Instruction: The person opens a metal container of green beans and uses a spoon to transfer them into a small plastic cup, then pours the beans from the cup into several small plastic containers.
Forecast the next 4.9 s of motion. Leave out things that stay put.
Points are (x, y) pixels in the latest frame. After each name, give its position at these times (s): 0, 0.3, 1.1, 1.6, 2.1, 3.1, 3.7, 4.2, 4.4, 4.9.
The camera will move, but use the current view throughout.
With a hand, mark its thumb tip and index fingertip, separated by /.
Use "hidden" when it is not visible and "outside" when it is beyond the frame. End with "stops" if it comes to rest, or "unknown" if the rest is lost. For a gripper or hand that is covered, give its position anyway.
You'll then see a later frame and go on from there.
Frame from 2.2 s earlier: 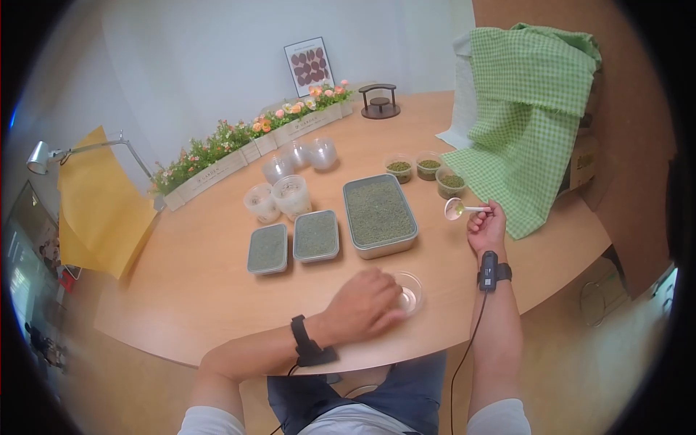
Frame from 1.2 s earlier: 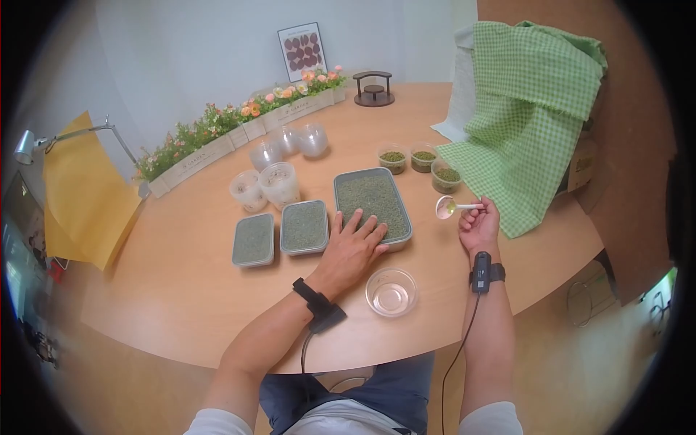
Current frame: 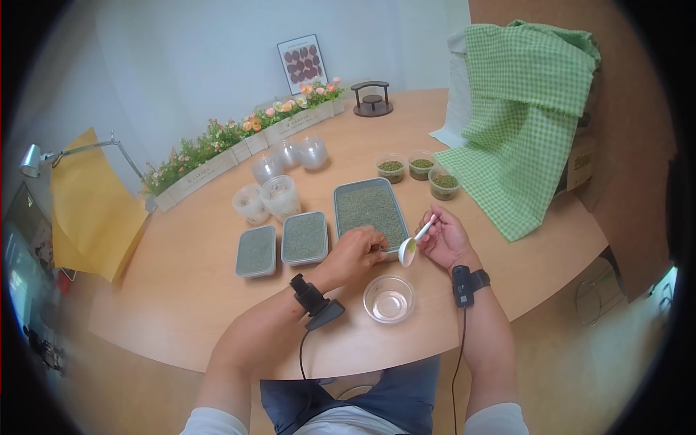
white plastic spoon: (416, 239) (408, 244) (416, 243) (418, 244) (423, 244) (420, 248) (422, 248) (424, 249) (425, 248) (430, 244)
left hand: (384, 255)/(382, 247) (385, 255)/(383, 247) (386, 253)/(386, 247) (388, 254)/(388, 246) (389, 253)/(390, 250) (392, 252)/(393, 240) (383, 245)/(386, 233) (380, 253)/(385, 244) (383, 257)/(384, 239) (372, 252)/(366, 224)

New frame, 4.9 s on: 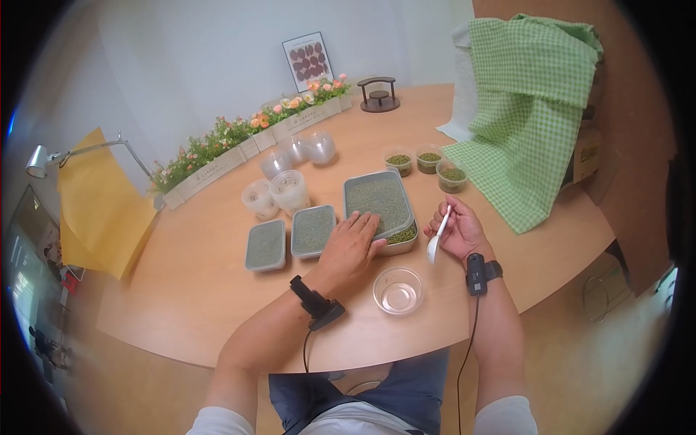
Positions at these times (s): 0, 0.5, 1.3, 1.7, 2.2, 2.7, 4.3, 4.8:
white plastic spoon: (438, 236) (450, 238) (434, 319) (430, 238) (396, 194) (403, 214) (395, 255) (389, 209)
large translucent container lid: (378, 203) (343, 192) (341, 196) (341, 194) (341, 194) hidden (342, 195) (341, 192)
left hand: (382, 244)/(375, 217) (355, 235)/(345, 211) (356, 241)/(342, 213) stops
right hand: (448, 195)/(448, 212) (452, 193)/(454, 213) (444, 262)/(441, 285) (457, 197)/(451, 213) (416, 190)/(414, 194) (428, 199)/(421, 207) (412, 212)/(410, 227) (427, 192)/(417, 195)

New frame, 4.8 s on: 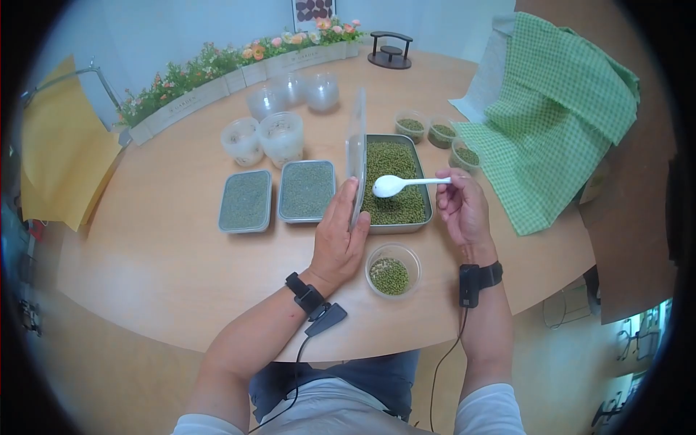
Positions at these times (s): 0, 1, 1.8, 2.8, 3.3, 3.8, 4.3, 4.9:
white plastic spoon: (407, 183) (404, 194) (417, 198) (447, 217) (450, 231) (442, 245) (441, 245) (453, 238)
large translucent container lid: (358, 152) (357, 154) (357, 156) (387, 178) stops
left hand: (364, 214)/(352, 179) (364, 216)/(352, 180) (367, 215)/(354, 179) (389, 230)/(381, 196) (386, 231)/(393, 202) (385, 231)/(394, 201) (387, 234)/(403, 201) (366, 240)/(368, 192)
right hand: (455, 174)/(442, 175) (438, 179)/(428, 188) (459, 175)/(449, 183) (470, 179)/(470, 193) (458, 180)/(462, 198) (435, 192)/(447, 208) (429, 195)/(441, 212) (444, 187)/(457, 206)

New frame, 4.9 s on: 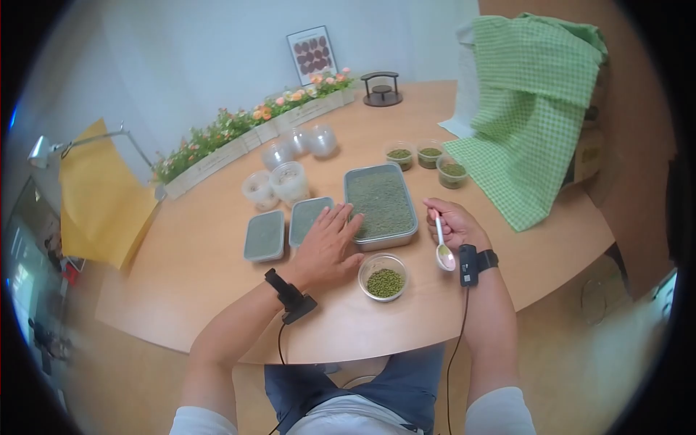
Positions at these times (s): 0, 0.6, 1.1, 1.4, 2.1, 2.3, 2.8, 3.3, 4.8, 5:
white plastic spoon: (442, 244) (449, 258) (393, 301) (403, 275) (401, 236) (399, 231) (380, 229) (345, 204) (323, 222) (323, 224)
small translucent container lid: (311, 221) (312, 221) (310, 221) (314, 222) (311, 225) (311, 225) (310, 224) (294, 209) (288, 205) (289, 205)
left hand: (361, 255)/(356, 215) (323, 246)/(316, 227) (323, 244)/(316, 228) (327, 245)/(319, 232) (327, 249)/(325, 243) (328, 247)/(326, 243) (324, 243)/(320, 240) (295, 231)/(291, 218) stops
right hand: (425, 200)/(438, 214) (430, 206)/(440, 225) (381, 245)/(389, 268) (387, 214)/(395, 238) (398, 179)/(402, 202) (402, 176)/(405, 198) (401, 175)/(399, 197) (382, 183)/(374, 194) (341, 211)/(340, 219) (344, 209)/(342, 217)

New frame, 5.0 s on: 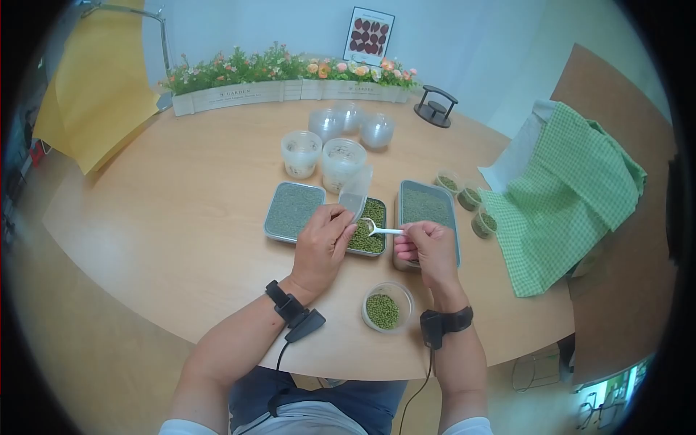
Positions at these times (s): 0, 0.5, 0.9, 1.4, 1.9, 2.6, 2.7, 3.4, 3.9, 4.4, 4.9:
white plastic spoon: (378, 229) (390, 224) (408, 236) (411, 281) (394, 222) (383, 226) (386, 225) (416, 266) (404, 252) (388, 226) (380, 232)
right hand: (410, 225)/(402, 230) (431, 222)/(422, 226) (455, 227)/(443, 231) (449, 255)/(440, 260) (425, 224)/(416, 222) (422, 221)/(412, 225) (427, 222)/(417, 226) (459, 240)/(449, 245) (450, 236)/(439, 240) (420, 225)/(411, 225) (415, 226)/(406, 230)

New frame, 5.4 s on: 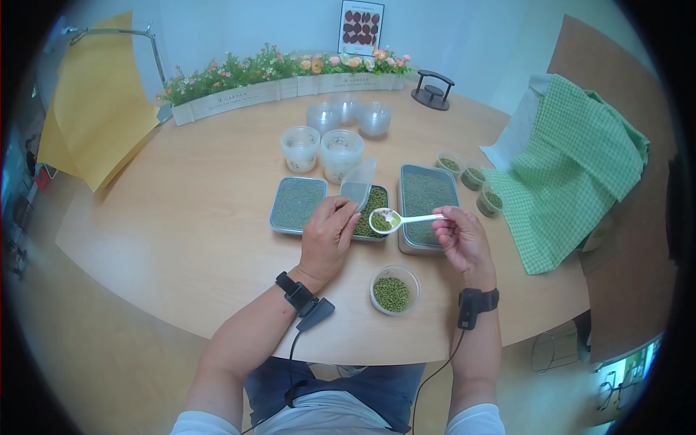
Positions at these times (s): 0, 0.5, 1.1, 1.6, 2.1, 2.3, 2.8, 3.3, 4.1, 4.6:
white plastic spoon: (401, 220) (421, 265) (439, 253) (442, 249) (490, 239) (509, 249) (514, 241) (515, 241) (494, 222) (492, 221)
small clear plastic cup: (394, 290) (394, 290) (394, 290) (394, 290) (394, 290) (394, 290) (460, 300) (475, 221) (465, 196) (465, 196)
small translucent container lid: (358, 185) (364, 208) (366, 209) (365, 210) (370, 210) stops
left hand: (355, 214)/(354, 205) (373, 239)/(374, 229) (374, 239)/(376, 226) (372, 240)/(378, 224) (379, 246)/(383, 222) (401, 298)/(404, 248) (467, 323)/(481, 272) (480, 237)/(482, 203) (454, 184)/(463, 163) (340, 197)/(350, 172)
right hand: (449, 207)/(438, 210) (459, 234)/(448, 238) (479, 220)/(469, 229) (481, 217)/(473, 226) (511, 215)/(508, 224) (527, 231)/(525, 241) (534, 236)/(531, 243) (535, 239)/(532, 245) (514, 215)/(514, 225) (510, 210)/(510, 220)

